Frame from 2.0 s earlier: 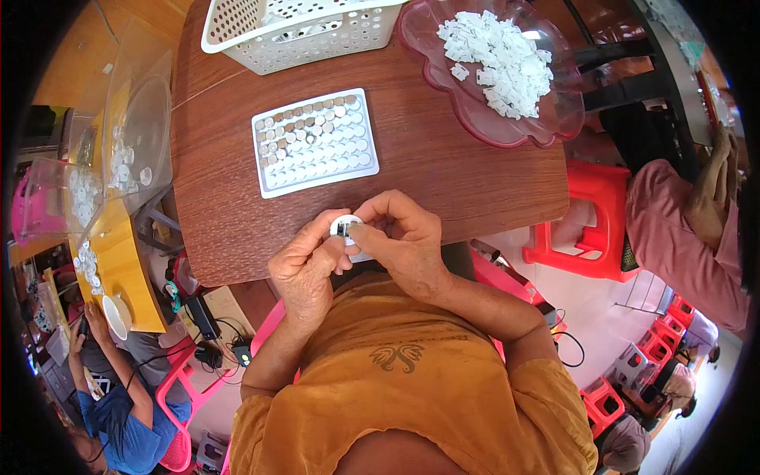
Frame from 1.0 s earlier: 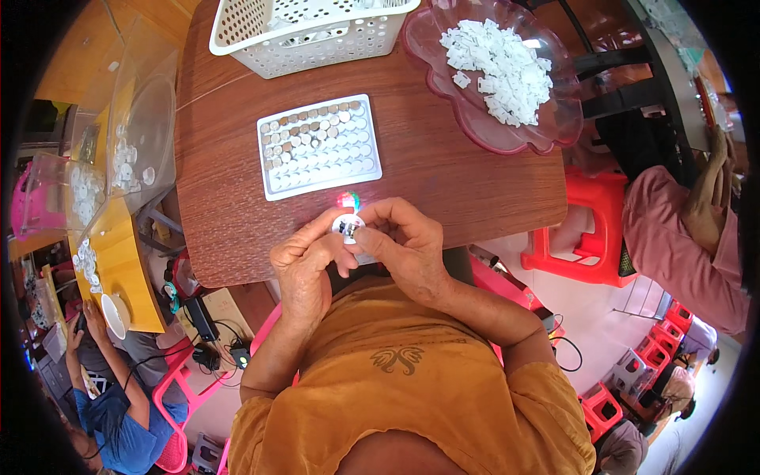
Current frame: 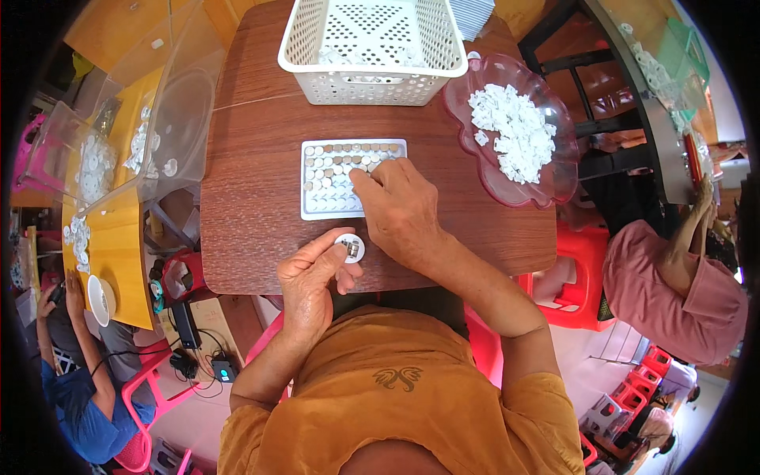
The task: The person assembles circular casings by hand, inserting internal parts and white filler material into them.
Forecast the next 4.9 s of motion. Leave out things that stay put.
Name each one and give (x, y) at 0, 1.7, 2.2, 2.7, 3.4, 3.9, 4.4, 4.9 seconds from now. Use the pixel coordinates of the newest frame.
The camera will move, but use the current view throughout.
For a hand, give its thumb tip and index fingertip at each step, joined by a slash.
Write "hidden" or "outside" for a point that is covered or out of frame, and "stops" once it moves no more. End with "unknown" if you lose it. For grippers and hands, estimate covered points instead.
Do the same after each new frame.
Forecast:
round white casing: (349, 248) (349, 245) (352, 242) (363, 242) (378, 239) stops
small white plastic cover: hidden hidden hidden (477, 157) (381, 239) (379, 238) (383, 242) (386, 245)
left hand: (341, 246)/(348, 230) (347, 249)/(348, 229) (350, 249)/(351, 229) (361, 253)/(361, 227) (379, 252)/(377, 221) (376, 252)/(377, 222) (371, 251)/(375, 229) (378, 254)/(376, 223)
right hand: (369, 199)/(362, 180) (482, 167)/(485, 163) (477, 137)/(484, 136) (480, 160)/(482, 144) (394, 243)/(395, 233) (390, 245)/(393, 234) (394, 262)/(387, 241) (401, 251)/(399, 239)

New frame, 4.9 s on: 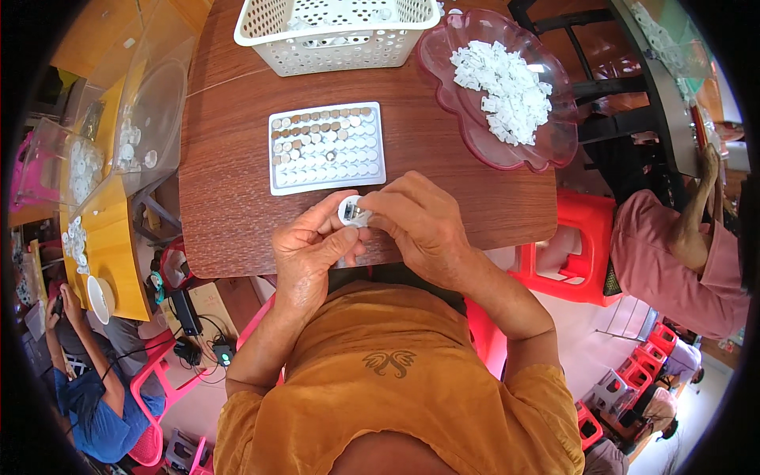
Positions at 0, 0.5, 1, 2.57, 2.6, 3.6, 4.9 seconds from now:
small white plastic cover: (361, 216) (356, 216) hidden (348, 227) (348, 227) hidden hidden
left hand: (355, 227)/(353, 194) (356, 230)/(352, 194) (355, 231)/(352, 196) (339, 219)/(344, 205) (338, 219)/(343, 205) (338, 222)/(339, 202) (80, 159)/(62, 144)
right hand: (379, 222)/(373, 209) (373, 216)/(366, 205) (367, 226)/(362, 209) (356, 228)/(363, 218) (356, 228)/(363, 218) (359, 226)/(365, 219) (407, 3)/(405, 0)

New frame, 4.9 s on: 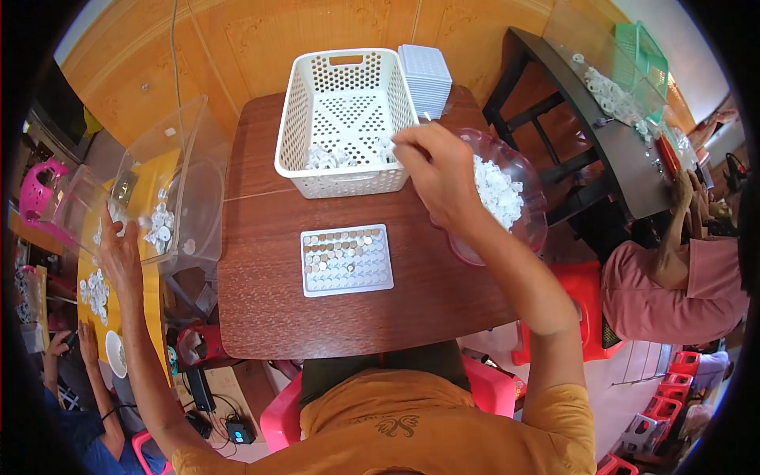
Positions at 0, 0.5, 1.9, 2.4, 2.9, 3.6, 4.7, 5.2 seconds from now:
round white casing: hidden hidden (349, 286) (370, 289) (372, 294) (369, 314) (343, 308) (353, 308)
silver button battery: (350, 268) (350, 268) (350, 268) (350, 268) (350, 268) (350, 268) hidden (360, 306)
left hand: (126, 223)/(109, 201) (289, 288)/(283, 268) (347, 293)/(337, 271) unknown
right hand: (404, 147)/(403, 144) (373, 133)/(371, 133) (375, 287)/(366, 273) (382, 292)/(379, 287) (387, 296)/(382, 292) (381, 305)/(380, 300) (363, 265)/(365, 265) (369, 308)/(373, 303)

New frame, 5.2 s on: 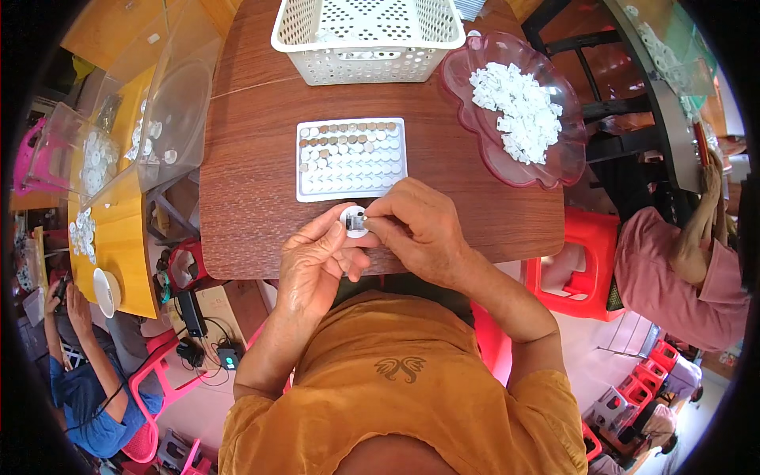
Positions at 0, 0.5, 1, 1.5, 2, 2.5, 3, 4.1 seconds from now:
round white casing: (354, 221) (357, 227) (367, 235) (358, 224) (355, 223) (357, 220) (363, 227) (367, 234)
silver button battery: hidden hidden hidden hidden hidden (377, 177) (367, 225) hidden
left hand: (335, 221)/(354, 207) (347, 232)/(358, 214) (360, 244)/(367, 222) (345, 228)/(357, 211) (342, 225)/(353, 208) (341, 220)/(355, 206) (351, 231)/(363, 214) (359, 241)/(365, 220)
right hand: (374, 221)/(380, 216) (373, 233)/(374, 224) (372, 230)/(381, 224) (392, 186)/(393, 177) (397, 145)/(380, 133) (388, 178)/(391, 172) (379, 226)/(380, 218) (379, 235)/(381, 225)

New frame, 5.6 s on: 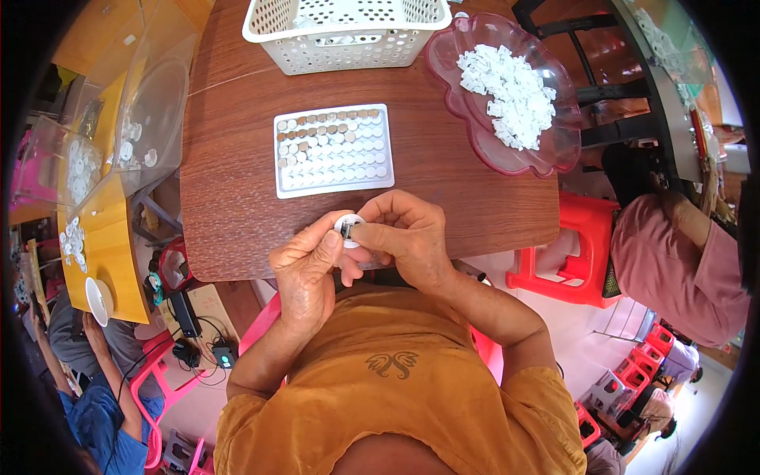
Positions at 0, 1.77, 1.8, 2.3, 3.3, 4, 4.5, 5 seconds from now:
left hand: (336, 231)/(349, 213) (335, 238)/(344, 217) (334, 238)/(343, 216) (336, 227)/(346, 213) (344, 227)/(357, 215) (347, 223)/(359, 205) (355, 233)/(359, 202) (359, 237)/(364, 203)
right hand: (358, 229)/(365, 222) (358, 237)/(360, 231) (358, 238)/(360, 232) (361, 238)/(364, 228) (486, 144)/(486, 132) (501, 109)/(501, 103) (384, 215)/(385, 208) (373, 218)/(371, 213)

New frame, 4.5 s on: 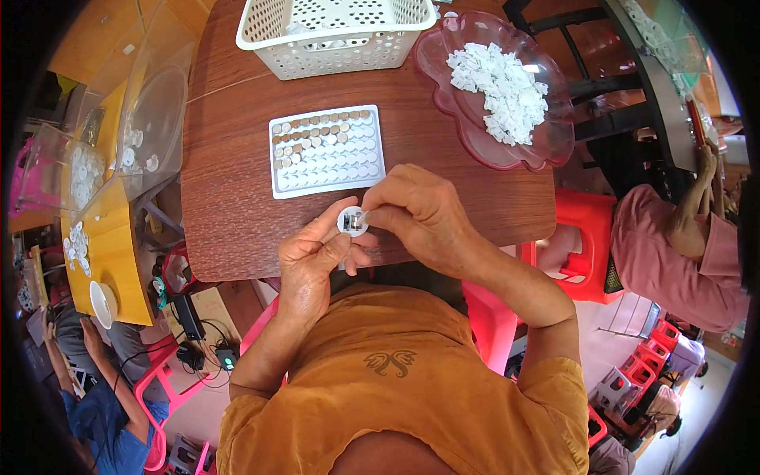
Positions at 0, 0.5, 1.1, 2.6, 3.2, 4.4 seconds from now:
small white plastic cover: (361, 217) (355, 225) (356, 225) hidden (353, 234) (345, 238)
right hand: (377, 212)/(377, 206) (367, 216)/(364, 211) (367, 214)/(367, 210) (364, 227)/(355, 215) (357, 238)/(366, 226) (352, 239)/(360, 232)

